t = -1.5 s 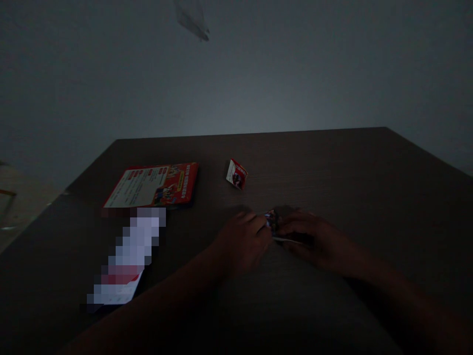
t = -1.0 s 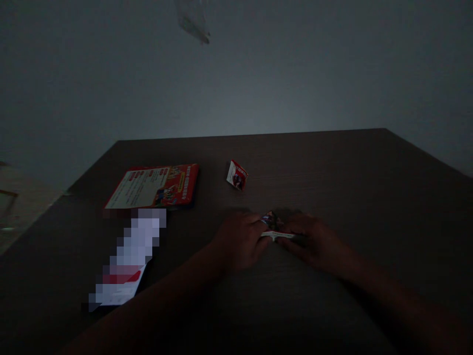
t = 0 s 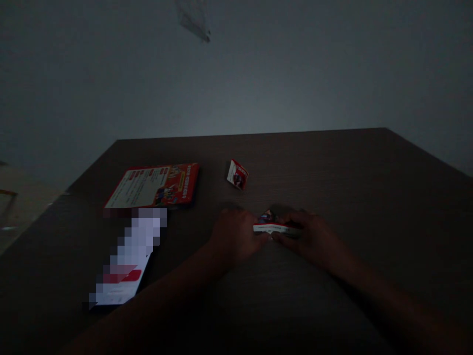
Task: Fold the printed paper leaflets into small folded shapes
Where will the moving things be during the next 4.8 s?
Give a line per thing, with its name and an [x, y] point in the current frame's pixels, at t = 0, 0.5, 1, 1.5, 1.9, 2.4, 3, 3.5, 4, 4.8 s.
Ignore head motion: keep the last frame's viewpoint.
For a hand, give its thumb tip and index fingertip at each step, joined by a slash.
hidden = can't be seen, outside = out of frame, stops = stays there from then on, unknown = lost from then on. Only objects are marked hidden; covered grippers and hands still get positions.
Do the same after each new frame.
red, white and blue folded leaflet: [270, 225] [269, 225] [269, 227] [269, 227] [272, 223] [272, 220] stops
left hand: [270, 236]/[256, 235] [261, 235]/[246, 233] [251, 236]/[237, 227] [239, 238]/[228, 230] [270, 251]/[269, 246] [274, 247]/[275, 239] [273, 241]/[273, 235] stops
right hand: [278, 234]/[277, 229] [280, 234]/[278, 225] [280, 234]/[277, 225] [280, 235]/[278, 225] [281, 234]/[276, 226] [281, 228]/[278, 220] [281, 221]/[280, 209] [287, 223]/[286, 209] [298, 226]/[295, 214] [303, 220]/[296, 213]

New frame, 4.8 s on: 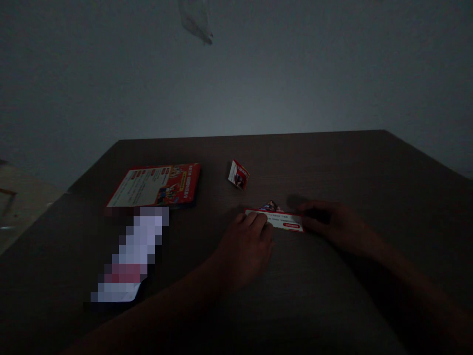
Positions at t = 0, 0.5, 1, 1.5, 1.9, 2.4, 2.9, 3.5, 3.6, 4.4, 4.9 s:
red, white and blue folded leaflet: [274, 217] [275, 222] [274, 224] [275, 225] [279, 222] [281, 224] [278, 221] [278, 218] [278, 219] [287, 214] [286, 212]
left hand: [274, 243]/[272, 233] [272, 237]/[275, 223] [268, 231]/[270, 207] [267, 231]/[280, 214] [268, 235]/[277, 226] [265, 238]/[270, 238] [266, 234]/[274, 229] [264, 234]/[272, 224] [264, 234]/[271, 222] [276, 245]/[280, 233] [279, 246]/[280, 227]
right hand: [303, 220]/[296, 214] [295, 225]/[292, 218] [298, 226]/[292, 224] [297, 230]/[291, 222] [299, 227]/[295, 228] [306, 234]/[291, 231] [284, 244]/[275, 242] [285, 247]/[277, 240] [285, 247]/[274, 239] [281, 241]/[272, 222] [281, 240]/[273, 221]

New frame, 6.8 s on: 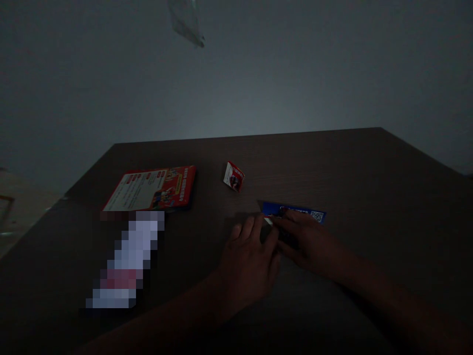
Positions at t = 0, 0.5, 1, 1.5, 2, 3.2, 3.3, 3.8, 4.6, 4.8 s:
red, white and blue folded leaflet: [282, 214] [282, 215] [284, 224] [269, 222] [272, 223] [274, 221] [274, 221] [273, 220] [268, 217] [268, 218]
left hand: [278, 253]/[278, 229] [280, 255]/[279, 229] [277, 253]/[272, 229] [282, 261]/[289, 241] [273, 250]/[278, 243] [273, 247]/[279, 239] [272, 246]/[279, 239] [273, 242]/[277, 239] [268, 242]/[273, 238] [269, 245]/[272, 241]
right hand: [278, 242]/[267, 222] [282, 235]/[267, 221] [308, 210]/[300, 200] [291, 222]/[284, 212] [291, 223]/[286, 212] [294, 224]/[300, 225] [294, 222]/[300, 223] [294, 223]/[295, 225] [284, 242]/[278, 241] [284, 241]/[280, 243]

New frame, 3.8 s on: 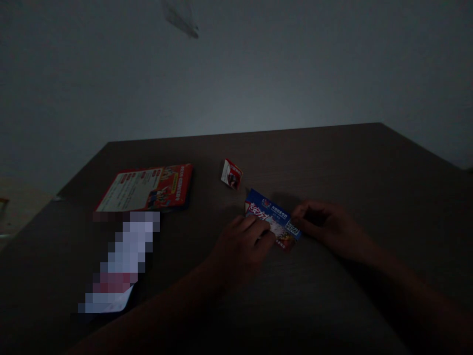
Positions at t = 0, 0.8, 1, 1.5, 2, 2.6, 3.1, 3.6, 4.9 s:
red, white and blue folded leaflet: [272, 218] [266, 216] [267, 216] [265, 215] [265, 215] [264, 216] [263, 215] [263, 213] [260, 215]
left hand: [272, 241]/[277, 237] [267, 241]/[272, 237] [268, 244]/[272, 240] [269, 243]/[269, 244] [268, 247]/[270, 246] [270, 250]/[274, 244] [271, 250]/[278, 241] [270, 248]/[269, 247] [264, 248]/[269, 246]
right hand: [294, 221]/[294, 223] [283, 240]/[277, 239] [284, 240]/[280, 241] [281, 236]/[277, 238] [280, 234]/[279, 236] [280, 233]/[280, 226] [279, 234]/[279, 224] [276, 233]/[277, 221] [290, 222]/[286, 221]

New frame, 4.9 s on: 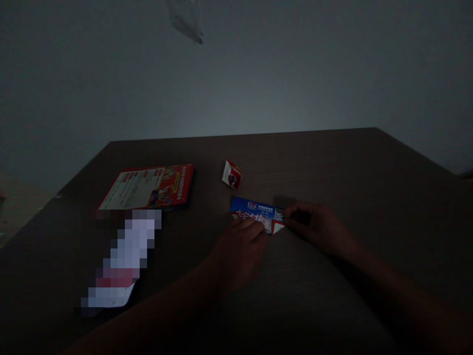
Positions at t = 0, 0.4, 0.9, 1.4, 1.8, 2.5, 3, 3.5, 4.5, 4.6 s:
red, white and blue folded leaflet: [259, 215] [260, 214] [260, 214] [260, 215] [259, 216] [260, 221] [259, 224] [262, 229] stops
left hand: [263, 246]/[268, 244] [264, 247]/[267, 245] [265, 247]/[268, 244] [265, 247]/[269, 244] [265, 246]/[267, 244] [267, 248]/[272, 241] [261, 253]/[274, 219] [263, 246]/[265, 219] [269, 247]/[267, 222] [269, 246]/[267, 222]
right hand: [288, 222]/[284, 220] [290, 216]/[288, 212] [285, 223]/[280, 203] [281, 224]/[275, 208] [281, 224]/[276, 219] [282, 226]/[277, 227] [282, 226]/[278, 226] [284, 228]/[280, 228] [288, 230]/[282, 225] [286, 230]/[281, 224]

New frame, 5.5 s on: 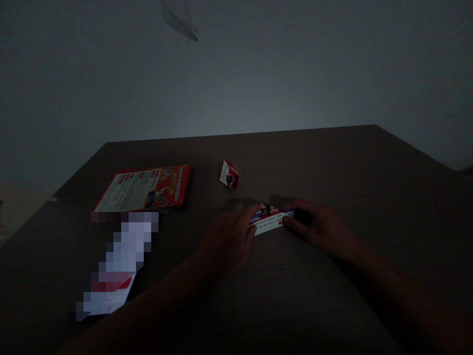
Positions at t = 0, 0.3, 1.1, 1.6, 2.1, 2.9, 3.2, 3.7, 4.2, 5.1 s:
red, white and blue folded leaflet: [266, 219] [268, 225] [270, 229] [273, 231] [274, 235] [275, 235] [275, 234] [273, 233] [271, 234] [268, 230]
left hand: [254, 229]/[259, 207] [257, 235]/[264, 211] [258, 244]/[264, 229] [259, 244]/[261, 237] [256, 246]/[261, 242] [263, 250]/[264, 247] [262, 251]/[265, 250] [261, 246]/[264, 246] [261, 247]/[263, 246] [257, 236]/[255, 228]
right hand: [286, 220]/[279, 212] [286, 219]/[278, 209] [289, 216]/[285, 213] [289, 223]/[284, 222] [292, 225]/[288, 224] [292, 223]/[287, 223] [291, 223]/[288, 223] [289, 223]/[283, 221] [285, 227]/[277, 221] [279, 234]/[273, 222]

